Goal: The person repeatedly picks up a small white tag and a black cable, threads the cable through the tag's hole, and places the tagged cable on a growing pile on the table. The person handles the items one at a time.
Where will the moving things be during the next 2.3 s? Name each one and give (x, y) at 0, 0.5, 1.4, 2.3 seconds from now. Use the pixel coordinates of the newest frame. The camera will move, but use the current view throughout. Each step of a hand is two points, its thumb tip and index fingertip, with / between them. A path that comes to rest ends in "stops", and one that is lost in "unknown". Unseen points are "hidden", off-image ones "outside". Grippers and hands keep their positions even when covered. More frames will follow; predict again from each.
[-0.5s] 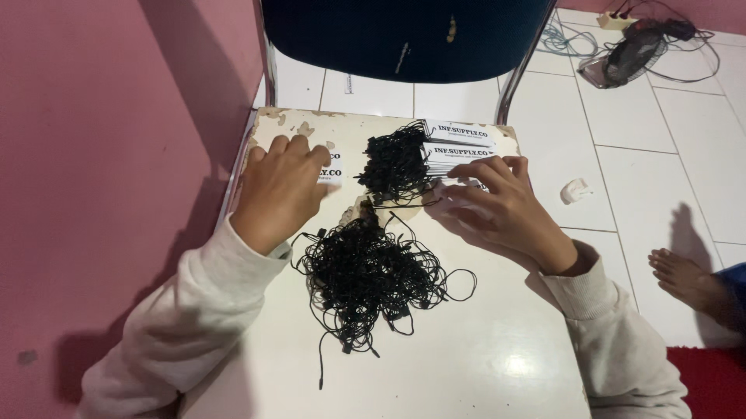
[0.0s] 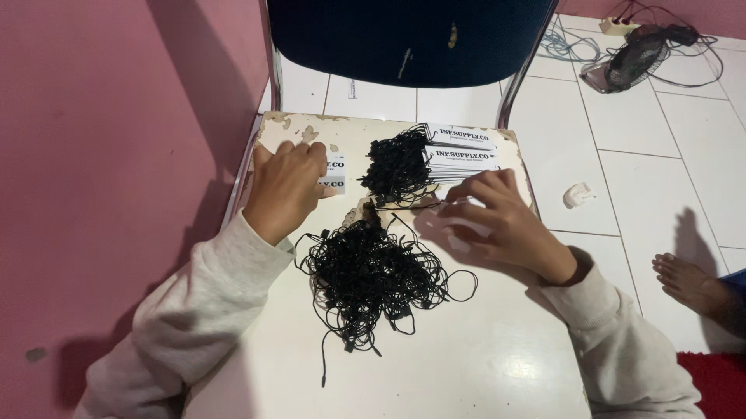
white printed tag: (328, 185) (336, 178) (380, 318) (378, 194)
thin black cord: hidden hidden (436, 241) (395, 228)
left hand: (323, 190)/(319, 175) (331, 182)/(328, 176) (399, 319)/(393, 320) (370, 184)/(374, 180)
right hand: (447, 232)/(442, 222) (411, 284)/(385, 273) (483, 163)/(479, 160) (404, 207)/(392, 224)

